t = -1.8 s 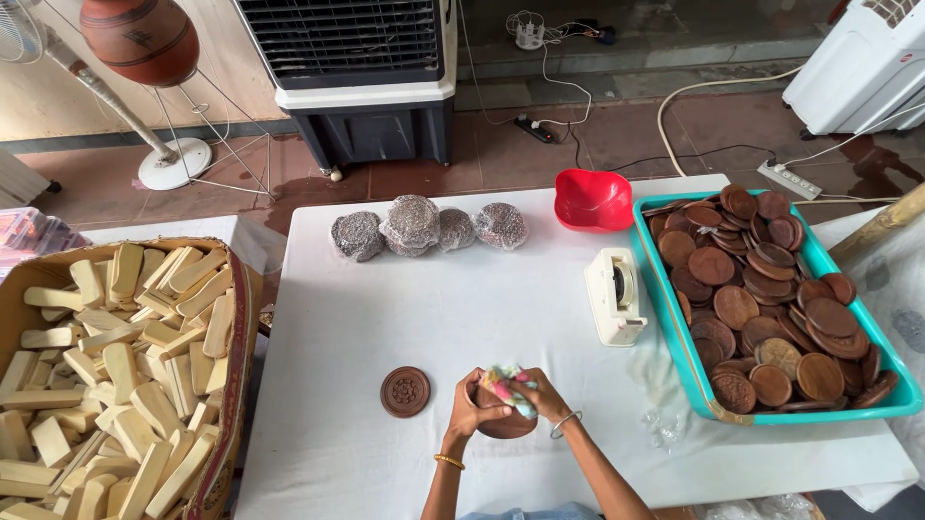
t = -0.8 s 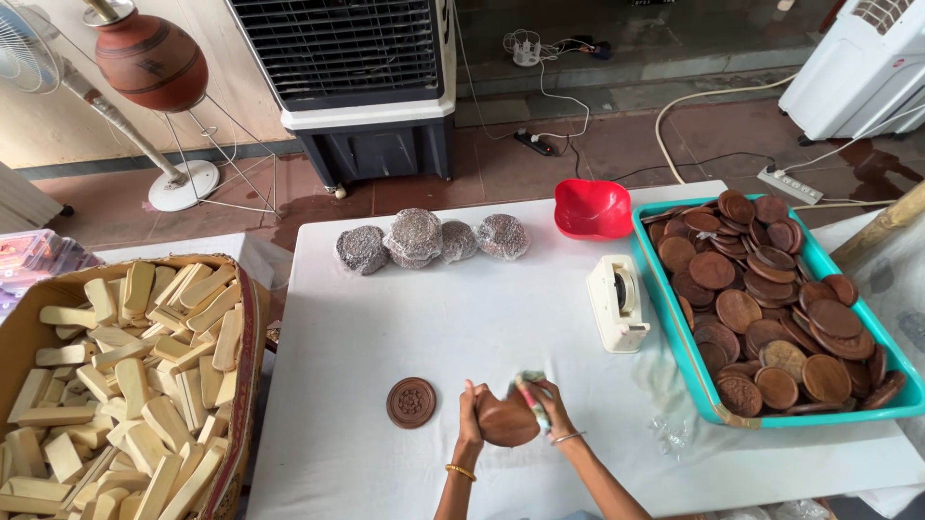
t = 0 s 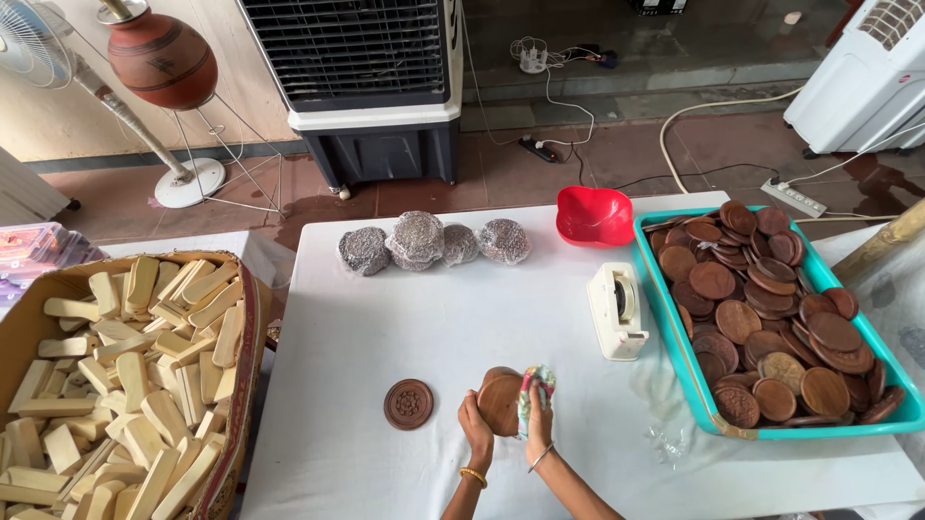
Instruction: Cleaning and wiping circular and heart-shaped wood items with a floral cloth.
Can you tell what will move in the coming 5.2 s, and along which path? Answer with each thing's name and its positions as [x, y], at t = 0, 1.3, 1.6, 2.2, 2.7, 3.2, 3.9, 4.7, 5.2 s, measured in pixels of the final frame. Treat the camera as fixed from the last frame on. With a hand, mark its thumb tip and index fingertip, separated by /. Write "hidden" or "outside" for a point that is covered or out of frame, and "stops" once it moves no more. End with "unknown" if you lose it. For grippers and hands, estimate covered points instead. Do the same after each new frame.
floral cloth: [535, 396] [518, 369] [542, 361] [493, 385] [521, 381] [518, 399] [489, 396] [512, 394] [484, 383]
round wooden coaster holder: [502, 402] [516, 414] [498, 402] [505, 404] [510, 402] [504, 405] [511, 394] [498, 392] [503, 401]
left hand: [467, 390]/[482, 406] [522, 426]/[516, 423] [489, 392]/[497, 395] [511, 426]/[514, 414] [523, 425]/[515, 405] [519, 420]/[517, 407] [505, 411]/[502, 395] [503, 411]/[496, 392] [515, 422]/[513, 415]
right hand: [539, 381]/[530, 377] [525, 363]/[519, 376] [554, 366]/[560, 345] [470, 396]/[475, 382] [516, 380]/[528, 366] [524, 382]/[520, 365] [476, 409]/[476, 397] [486, 415]/[511, 377] [467, 393]/[474, 382]

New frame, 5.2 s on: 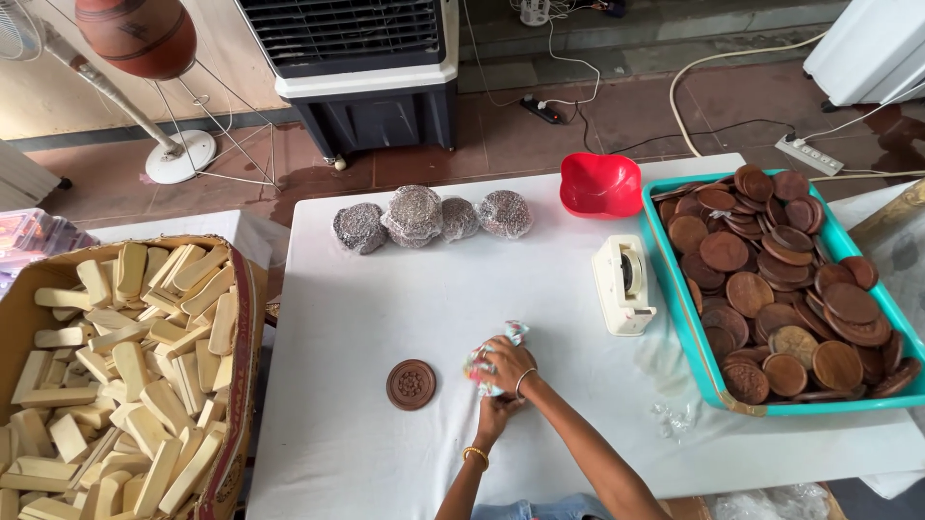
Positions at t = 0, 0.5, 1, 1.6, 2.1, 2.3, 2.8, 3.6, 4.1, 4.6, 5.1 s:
floral cloth: [491, 363] [530, 369] [516, 364] [514, 365] [522, 373] [528, 370] [499, 391] [549, 351] [494, 390] [517, 400] [507, 378]
round wooden coaster holder: [510, 378] [510, 379] [506, 385] [500, 392] [492, 374] [498, 368] [482, 381] [495, 389] [473, 388] [502, 387] [501, 395]
left hand: [523, 399]/[520, 392] [521, 393]/[512, 390] [518, 404]/[513, 395] [514, 400]/[501, 379] [484, 372]/[475, 365] [466, 367]/[482, 357] [463, 366]/[486, 368] [463, 369]/[479, 369] [451, 373]/[474, 358] [484, 367]/[498, 356] [475, 368]/[497, 358]
right hand: [474, 373]/[481, 361] [535, 366]/[539, 363] [487, 367]/[493, 353] [503, 342]/[504, 357] [525, 347]/[516, 354] [529, 351]/[522, 356] [482, 409]/[497, 366] [540, 364]/[543, 344] [482, 433]/[482, 416] [500, 414]/[506, 398] [516, 388]/[506, 374]

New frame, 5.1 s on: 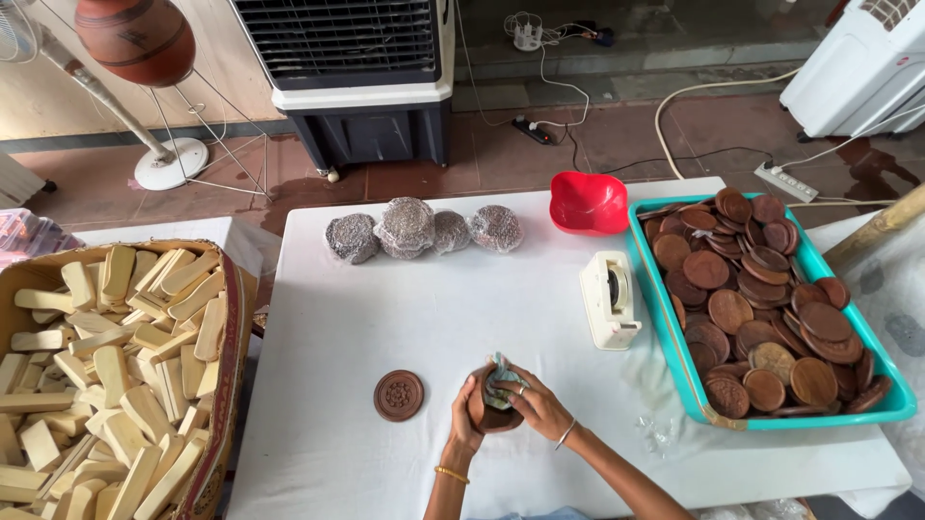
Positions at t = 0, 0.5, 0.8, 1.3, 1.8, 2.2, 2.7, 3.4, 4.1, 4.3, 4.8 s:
floral cloth: [500, 384] [511, 364] [511, 372] [515, 388] [510, 399] [517, 384] [497, 397] [512, 387] [496, 375] [500, 373] [500, 385]
round wooden coaster holder: [494, 402] [491, 397] [493, 393] [502, 384] [496, 392] [499, 395] [510, 413] [497, 392] [488, 383] [492, 381] [481, 393]
left hand: [469, 375]/[491, 365] [470, 373]/[482, 360] [477, 369]/[492, 355] [485, 362]/[503, 351] [487, 369]/[508, 367] [489, 391]/[484, 359] [486, 380]/[516, 374] [487, 400]/[488, 355] [485, 406]/[507, 383] [485, 393]/[508, 379] [456, 380]/[493, 367]
right hand: [509, 395]/[499, 381] [522, 377]/[524, 353] [508, 412]/[506, 379] [501, 425]/[501, 405] [499, 425]/[505, 408] [535, 359]/[517, 362] [510, 409]/[505, 407] [510, 377]/[513, 369] [509, 386]/[504, 369] [496, 380]/[506, 365] [499, 394]/[501, 381]

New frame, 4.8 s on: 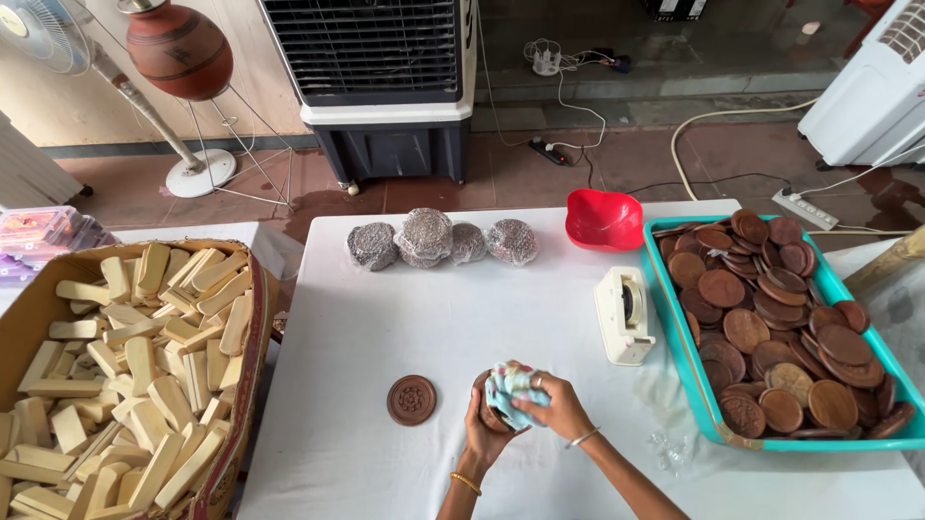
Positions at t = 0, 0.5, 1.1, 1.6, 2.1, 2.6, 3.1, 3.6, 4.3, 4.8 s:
floral cloth: [515, 393] [531, 400] [543, 406] [563, 431] [540, 432] [534, 433] [550, 407] [534, 392] [531, 446] [545, 432]
round wooden coaster holder: [496, 402] [518, 411] [506, 394] [527, 411] [530, 406] [505, 401] [498, 395] [517, 402] [507, 370] [525, 356]
left hand: [471, 387]/[507, 376] [506, 391]/[525, 393] [490, 379]/[511, 376] [524, 395]/[538, 396] [536, 407]/[521, 375] [484, 385]/[503, 377] [468, 382]/[493, 374] [523, 402]/[513, 372] [477, 359]/[497, 362] [463, 364]/[443, 347]
right hand: [514, 403]/[516, 390] [540, 402]/[537, 399] [553, 388]/[542, 398] [546, 401]/[531, 366] [539, 389]/[541, 368] [507, 437]/[513, 396] [558, 380]/[557, 364] [533, 397]/[540, 389] [523, 428]/[528, 444] [545, 418]/[541, 418]

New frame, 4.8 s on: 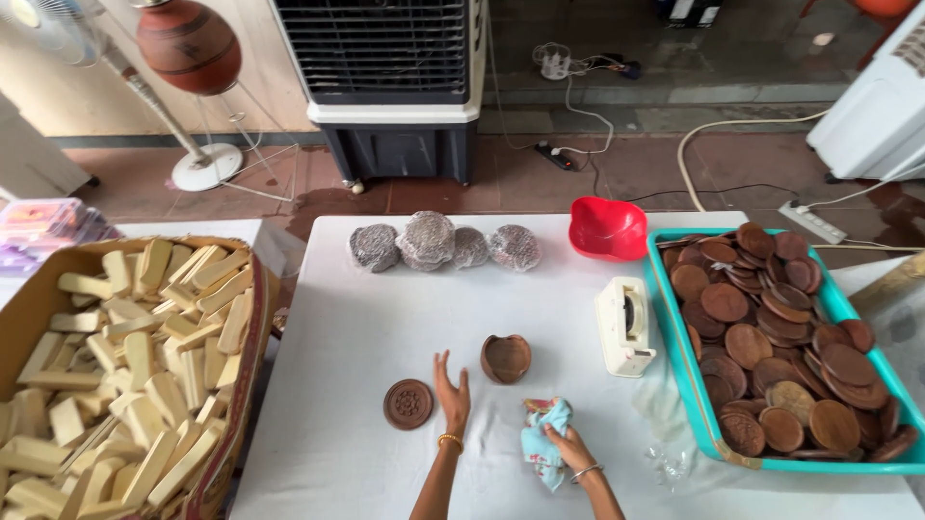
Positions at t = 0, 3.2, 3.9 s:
floral cloth: [545, 439] [604, 323] [604, 323]
round carved wooden coaster: hidden [671, 311] [544, 369]
left hand: [465, 367]/[446, 348] [464, 451]/[435, 439] [492, 462]/[474, 441]
right hand: [545, 424]/[540, 423] [677, 326]/[678, 318] [552, 392]/[548, 384]

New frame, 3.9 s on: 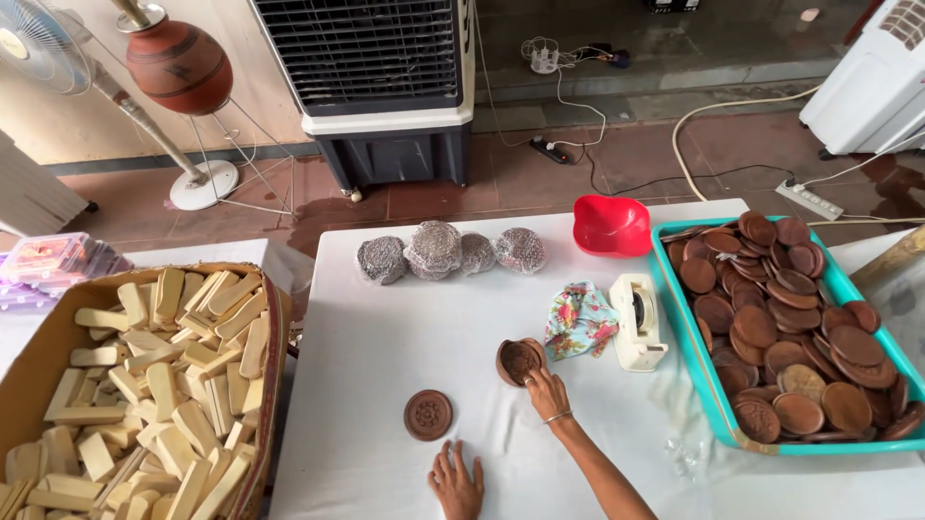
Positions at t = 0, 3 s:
left hand: [475, 457]/[457, 438] [439, 451]/[422, 437]
right hand: [531, 383]/[527, 376] [511, 359]/[516, 339]

